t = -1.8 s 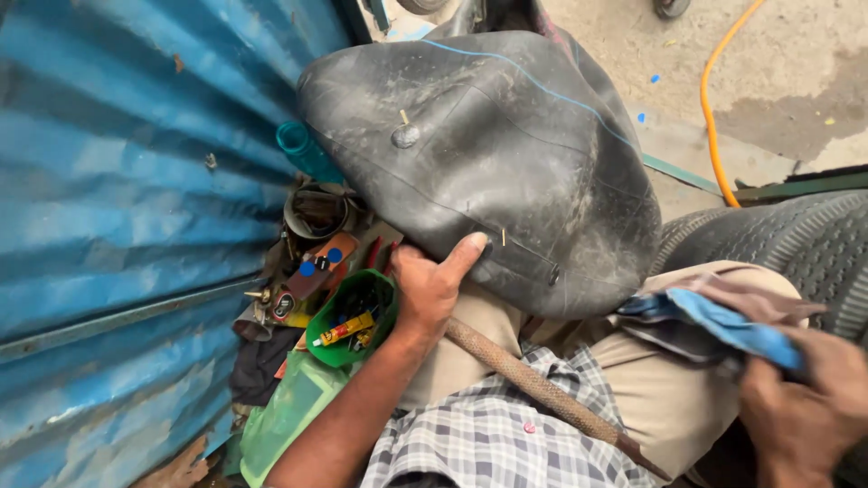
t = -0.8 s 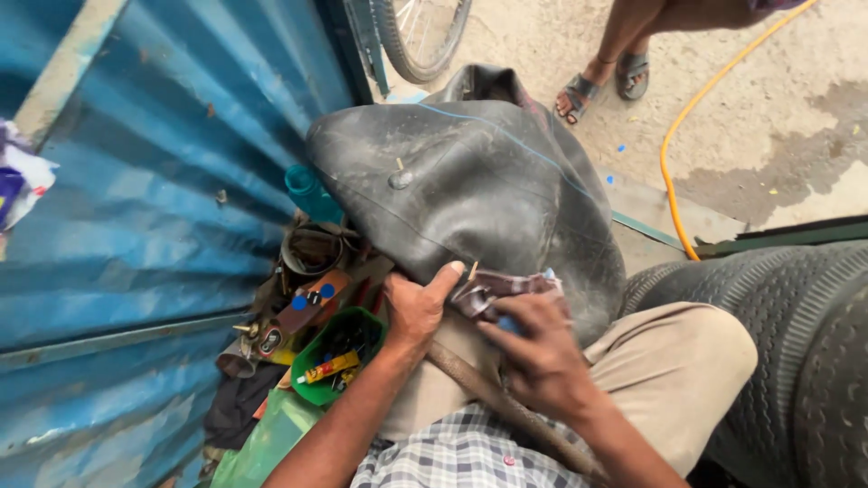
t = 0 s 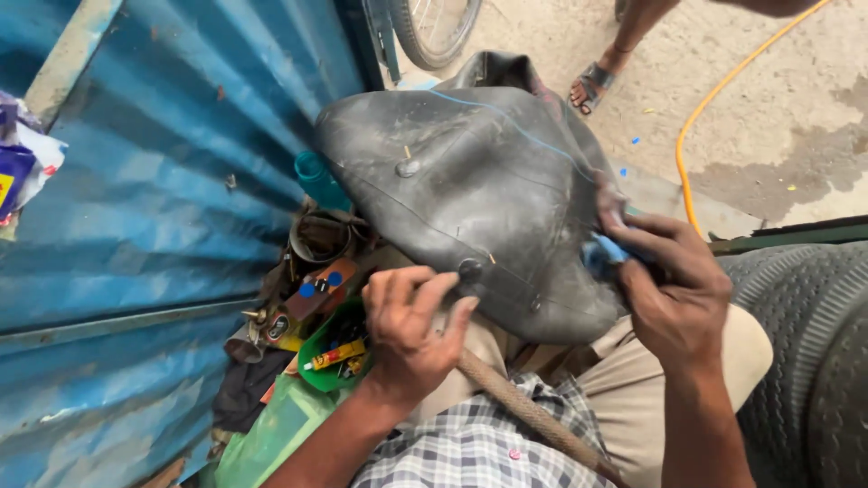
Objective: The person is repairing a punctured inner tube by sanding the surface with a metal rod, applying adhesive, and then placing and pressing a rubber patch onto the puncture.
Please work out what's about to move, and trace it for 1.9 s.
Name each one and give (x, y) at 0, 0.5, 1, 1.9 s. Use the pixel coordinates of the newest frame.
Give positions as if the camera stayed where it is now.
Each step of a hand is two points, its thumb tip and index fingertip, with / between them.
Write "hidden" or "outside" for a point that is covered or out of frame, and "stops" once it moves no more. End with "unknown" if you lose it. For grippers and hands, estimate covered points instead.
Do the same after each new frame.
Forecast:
black rubber inner tube: (475, 197) (465, 190) (447, 195) (458, 191)
brown plaid and blue rag: (608, 233) (462, 235) (522, 190) (499, 232)
left hand: (470, 301)/(451, 280) (484, 308)/(478, 283) (464, 299)/(457, 275) (456, 305)/(439, 261)
right hand: (619, 261)/(611, 228) (473, 275)/(457, 257) (524, 222)/(509, 204) (462, 273)/(456, 235)

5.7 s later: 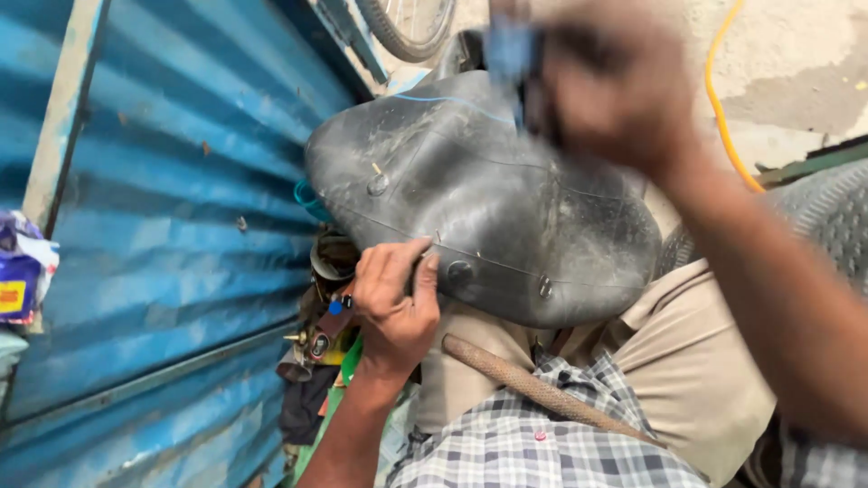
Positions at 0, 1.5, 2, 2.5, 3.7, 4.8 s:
black rubber inner tube: (481, 197) (441, 190) (432, 188) (429, 193) (439, 186) (426, 180)
brown plaid and blue rag: hidden (477, 241) (504, 193) (523, 163) (495, 247) (440, 203)
left hand: (441, 257)/(433, 241) (455, 290)/(433, 249) (462, 291)/(437, 248) (463, 297)/(441, 248) (453, 290)/(428, 245) (461, 287)/(422, 244)

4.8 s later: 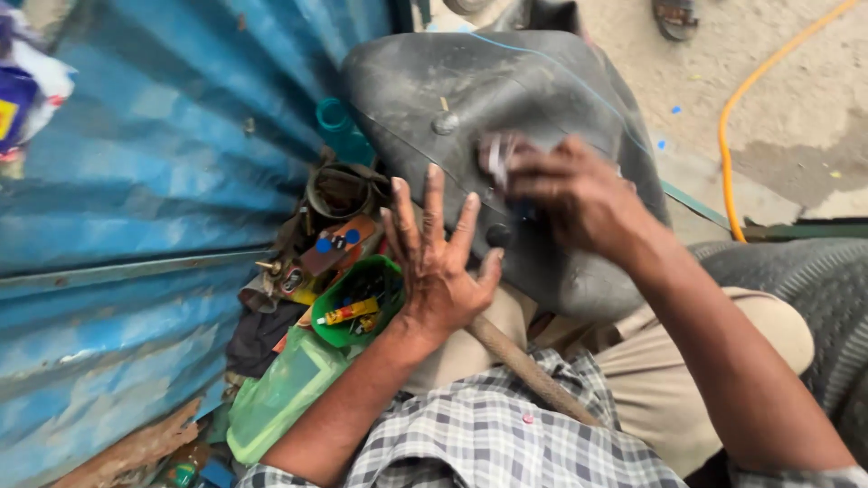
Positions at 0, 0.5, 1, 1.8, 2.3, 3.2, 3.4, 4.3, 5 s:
black rubber inner tube: (509, 136) (510, 145) (503, 146) (511, 153) (502, 149) (516, 145) (510, 133) (528, 142) (528, 142)
brown plaid and blue rag: (509, 165) (547, 210) (541, 216) (605, 183) (555, 148) (543, 179) (518, 171) (729, 205) (637, 266)
left hand: (500, 258)/(478, 200) (496, 252)/(474, 197) (493, 250)/(493, 212) (500, 255)/(503, 207) (492, 252)/(496, 204) (495, 252)/(501, 216) (491, 249)/(492, 218) (406, 237)/(398, 204) (371, 278)/(367, 277)
right hand: (555, 207)/(516, 188) (557, 255)/(538, 216) (531, 268)/(519, 239) (607, 213)/(598, 181) (555, 200)/(540, 161) (559, 216)/(544, 170) (547, 219)/(508, 179) (718, 208)/(696, 209) (569, 309)/(566, 285)

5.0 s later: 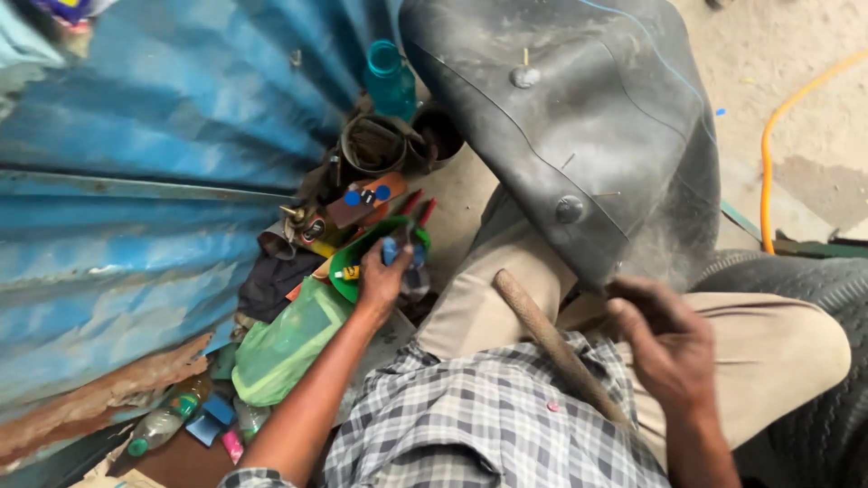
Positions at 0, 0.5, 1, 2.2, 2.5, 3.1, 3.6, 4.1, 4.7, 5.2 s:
black rubber inner tube: (576, 122) (576, 122) (576, 122) (576, 122) (576, 122) (576, 122) (576, 122) (626, 138) (630, 140) (629, 126)
brown plaid and blue rag: (705, 280) (633, 309) outside (848, 365) stops
rusty metal rasp rod: (562, 352) (562, 352) (562, 352) (562, 352) (562, 352) (558, 339) (696, 350) (803, 116) (853, 102) (752, 268)
left hand: (408, 244)/(403, 242) (641, 292)/(645, 244) (569, 230)/(560, 216) (542, 296)/(546, 258) (415, 240)/(414, 232) (434, 225)/(427, 223) (599, 229)/(567, 219) (630, 215)/(577, 234) (626, 204)/(621, 216) (621, 226)/(622, 206)
right hand: (618, 311)/(620, 286) (743, 399)/(751, 362) (864, 448)/outside (578, 295)/(575, 286) (592, 287)/(593, 263) (592, 403)/(605, 365) (690, 406)/(706, 388) (748, 106)/(762, 119) (768, 106)/(786, 117) (719, 314)/(727, 275)

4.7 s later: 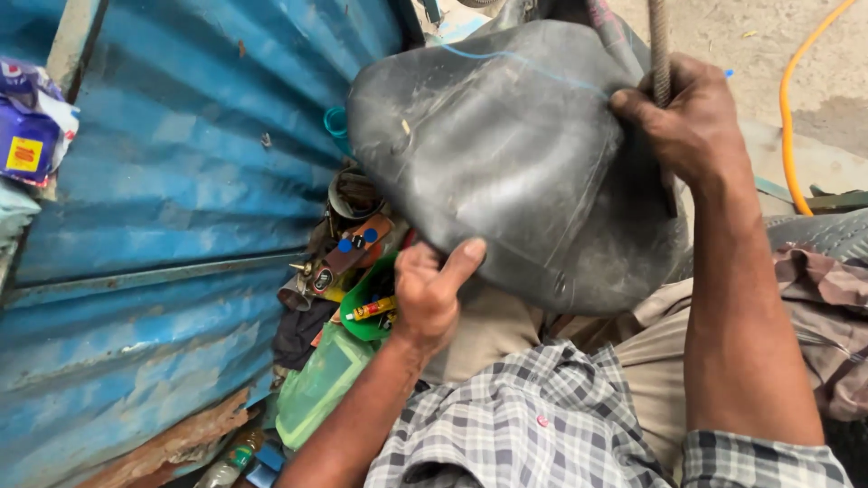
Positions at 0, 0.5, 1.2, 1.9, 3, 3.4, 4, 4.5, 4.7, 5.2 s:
black rubber inner tube: (515, 163) (500, 155) (493, 161) (500, 158) (475, 159) (469, 153) (496, 157) (508, 154) (502, 153) (495, 159)
rusty metal rasp rod: (662, 88) (639, 256) (556, 284) (527, 262) (504, 186) (483, 183) (551, 263) (539, 286) (507, 188) (525, 174)
left hand: (477, 243)/(486, 250) (487, 260)/(485, 241) (483, 267)/(488, 250) (501, 265)/(505, 247) (480, 259)/(478, 245) (474, 258)/(472, 244) (478, 252)/(476, 230) (496, 250)/(490, 251) (491, 254)/(490, 238) (484, 256)/(488, 239)
right hand: (613, 103)/(635, 106) (625, 308)/(634, 264) (581, 375)/(591, 319) (556, 338)/(563, 283) (534, 281)/(547, 223) (528, 270)/(536, 214) (563, 327)/(573, 271) (579, 339)/(585, 288) (550, 266)/(559, 214) (554, 271)/(565, 216)

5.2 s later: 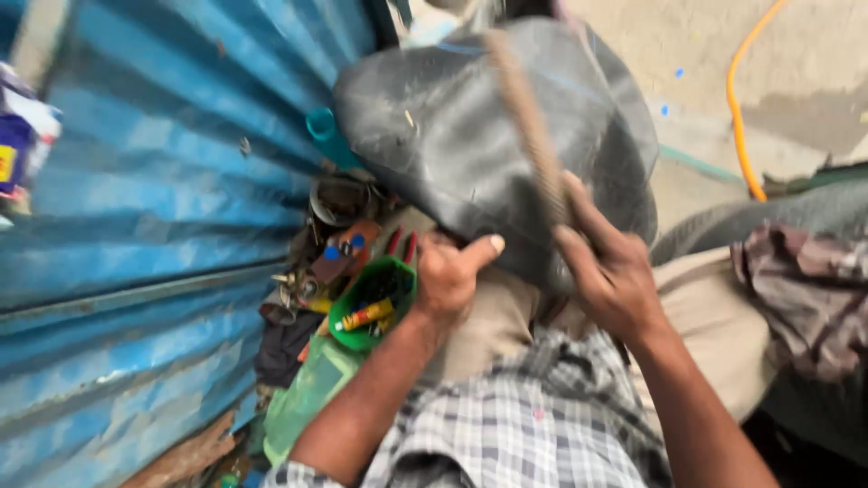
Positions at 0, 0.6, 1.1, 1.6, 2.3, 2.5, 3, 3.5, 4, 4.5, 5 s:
black rubber inner tube: (502, 146) (501, 150) (485, 157) (501, 146) (512, 156) (509, 164) (506, 157) (502, 153) (501, 150) (518, 146) (509, 152)
rusty metal rasp rod: (542, 156) (571, 254) (574, 247) (583, 200) (521, 201) (601, 185) (594, 211) (591, 221) (594, 233) (578, 252) (556, 272)
left hand: (501, 242)/(504, 224) (503, 246)/(501, 221) (495, 247)/(491, 234) (489, 244)/(486, 229) (508, 245)/(506, 220) (499, 245)/(491, 216) (496, 253)/(490, 214) (492, 250)/(487, 210) (494, 249)/(490, 220) (503, 240)/(489, 223) (511, 238)/(508, 237)
right hand: (572, 254)/(580, 199) (583, 322)/(594, 270) (595, 315)/(602, 266) (588, 263)/(592, 210) (558, 267)/(558, 216) (599, 263)/(606, 213) (591, 271)/(598, 219) (600, 287)/(606, 239) (595, 295)/(601, 245) (598, 311)/(604, 258) (586, 308)/(594, 257)

